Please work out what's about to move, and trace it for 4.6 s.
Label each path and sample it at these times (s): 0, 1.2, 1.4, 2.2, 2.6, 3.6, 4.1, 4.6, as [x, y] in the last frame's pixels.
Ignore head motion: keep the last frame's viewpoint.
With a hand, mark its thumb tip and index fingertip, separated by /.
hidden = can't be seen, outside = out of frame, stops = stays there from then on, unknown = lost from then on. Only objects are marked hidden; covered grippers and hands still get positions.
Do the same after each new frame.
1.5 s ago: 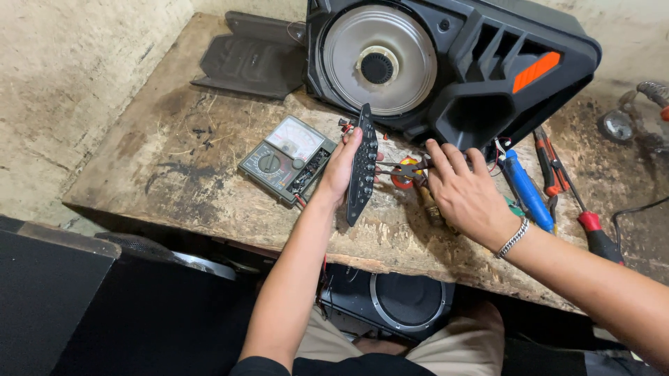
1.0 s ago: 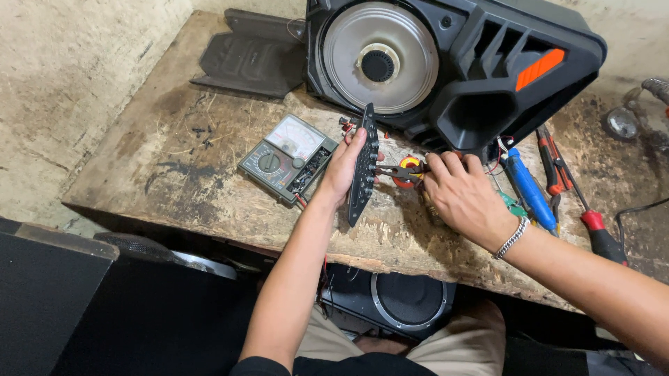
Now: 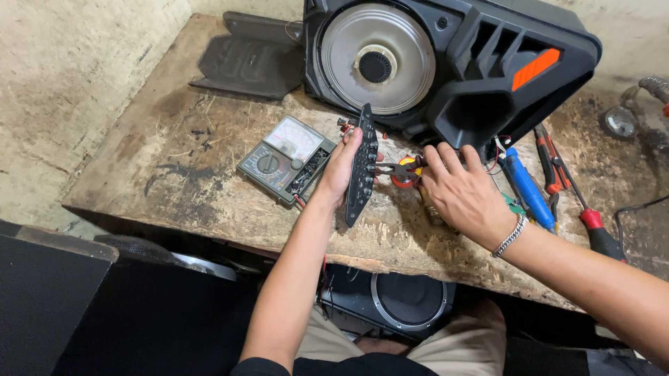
long-nose pliers with dark red handles: [409, 171] [411, 169] [410, 169] [414, 166] [409, 169] [410, 169] [410, 188] [408, 177]
right hand: [435, 186]/[439, 179] [441, 183]/[436, 162] [438, 182]/[431, 160] [443, 175]/[445, 168] [437, 184]/[439, 176] [438, 183]/[434, 162] [401, 197]/[412, 218] [435, 185]/[435, 173]

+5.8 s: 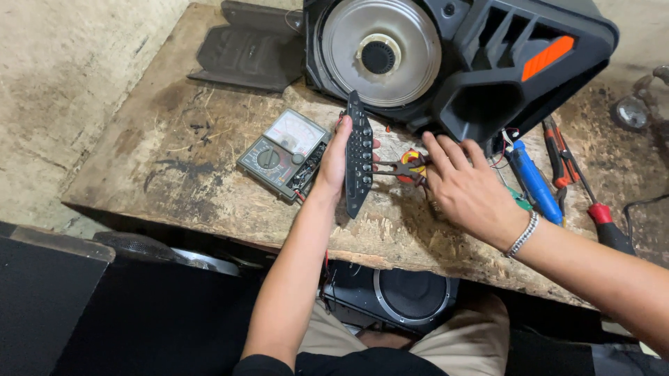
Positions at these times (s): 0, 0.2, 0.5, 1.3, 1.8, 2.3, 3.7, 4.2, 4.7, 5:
black control panel with knobs: [359, 155] [360, 157] [360, 157] [357, 151] [354, 152] [358, 152] [361, 154] [370, 162] stops
long-nose pliers with dark red handles: [409, 170] [410, 170] [411, 171] [412, 184] [405, 177] [408, 193] [443, 167] [466, 168] [420, 199] [418, 200]
left hand: [348, 118]/[362, 131] [350, 119]/[365, 130] [351, 120]/[363, 130] [344, 118]/[353, 128] [341, 116]/[361, 130] [350, 120]/[359, 126] [352, 120]/[367, 119] [370, 127]/[388, 141] [373, 127]/[378, 143] [374, 128]/[380, 144]
right hand: [437, 189]/[439, 176] [437, 182]/[434, 161] [440, 183]/[443, 174] [417, 198]/[422, 213] [432, 186]/[434, 175] [416, 215]/[427, 210] [535, 180]/[546, 171] [474, 178]/[478, 183] [446, 213]/[444, 203] [441, 216]/[439, 207]

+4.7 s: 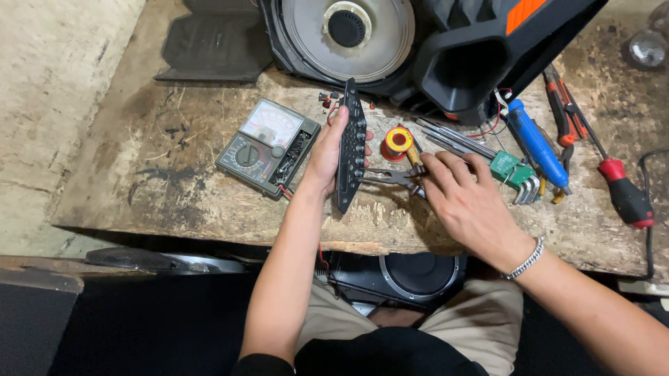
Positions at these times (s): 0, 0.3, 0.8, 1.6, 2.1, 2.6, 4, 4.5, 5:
black control panel with knobs: [350, 146] [350, 148] [361, 138] [364, 170] [368, 171] [358, 172] [357, 172] [370, 174] [355, 169]
long-nose pliers with dark red handles: [405, 179] [403, 179] [413, 193] [433, 197] [427, 208] [429, 203] [431, 206] [428, 209] [430, 200]
left hand: [345, 108]/[355, 124] [346, 108]/[358, 125] [381, 151]/[356, 95] [347, 127]/[383, 144] [366, 137]/[364, 124] [339, 133]/[369, 145] [340, 134]/[352, 137] [371, 150]/[361, 132] [338, 134]/[350, 133]
right hand: [432, 191]/[429, 181] [428, 195]/[425, 185] [416, 206]/[425, 221] [469, 215]/[460, 198] [446, 233]/[459, 228] [458, 228]/[454, 205] [468, 218]/[463, 206] [459, 243]/[457, 226] [465, 221]/[459, 202]

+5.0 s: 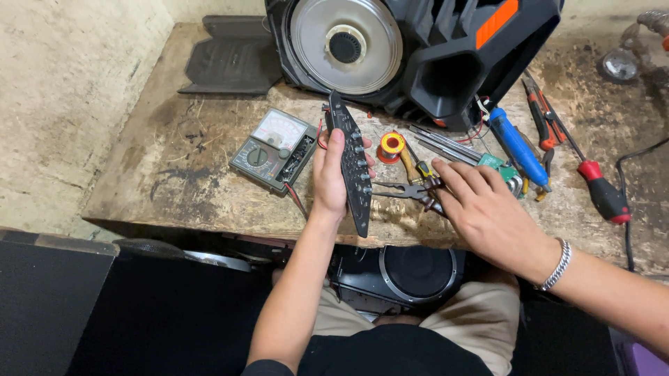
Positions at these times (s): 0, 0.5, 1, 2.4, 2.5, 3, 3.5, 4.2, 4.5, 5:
long-nose pliers with dark red handles: [419, 192] [416, 197] [417, 190] [424, 194] [423, 194] [417, 196] [421, 194] [408, 181] stops
left hand: [337, 133]/[348, 133] [342, 134]/[353, 135] [328, 134]/[349, 133] [339, 130]/[377, 146] [340, 130]/[374, 144] [353, 133]/[357, 130] [330, 124]/[348, 129] [353, 133]/[369, 149] [351, 134]/[370, 151] [353, 135]/[374, 154]
right hand: [450, 209]/[443, 192] [444, 211]/[446, 207] [446, 210]/[437, 192] [444, 210]/[443, 187] [443, 211]/[444, 192] [453, 211]/[445, 200] [437, 220]/[442, 209] [436, 190]/[432, 183] [437, 192]/[427, 177] [438, 189]/[423, 174]

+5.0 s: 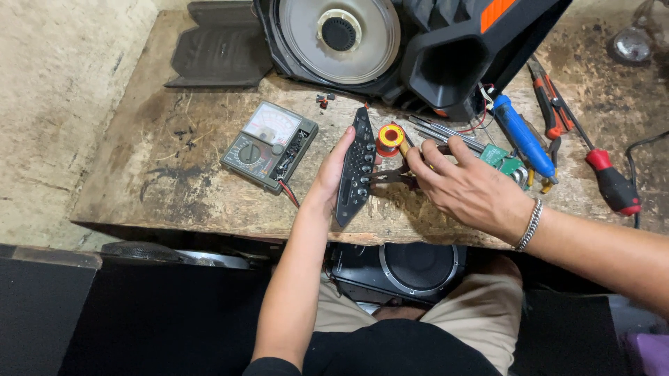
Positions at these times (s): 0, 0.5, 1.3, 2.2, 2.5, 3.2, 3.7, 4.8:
long-nose pliers with dark red handles: [405, 176] [410, 192] [406, 182] [408, 177] [406, 175] [406, 179] [406, 174] [406, 172]
right hand: [440, 186]/[425, 169] [421, 209]/[428, 225] [439, 196]/[435, 190] [440, 186]/[434, 174] [439, 192]/[428, 173] [442, 190]/[437, 178] [440, 189]/[431, 165] [441, 186]/[434, 169]

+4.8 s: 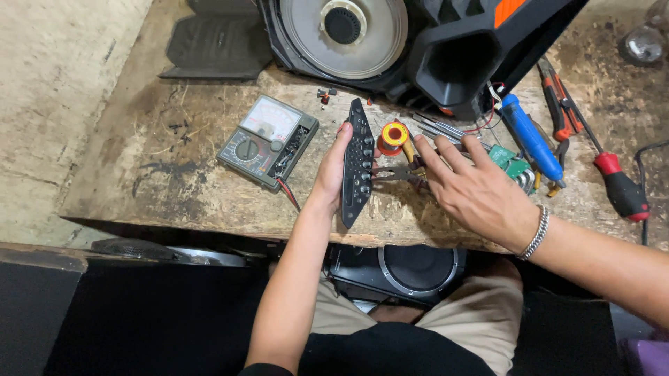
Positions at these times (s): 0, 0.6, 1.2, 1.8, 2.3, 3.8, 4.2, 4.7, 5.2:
long-nose pliers with dark red handles: [410, 174] [410, 191] [412, 177] [413, 191] [411, 183] [407, 177] [407, 176] [410, 177] [409, 181]
right hand: [446, 190]/[439, 172] [425, 209]/[427, 206] [445, 189]/[440, 177] [426, 207]/[433, 204] [439, 196]/[435, 181] [435, 189]/[433, 178] [438, 183]/[437, 174] [439, 191]/[436, 177] [439, 194]/[435, 186]

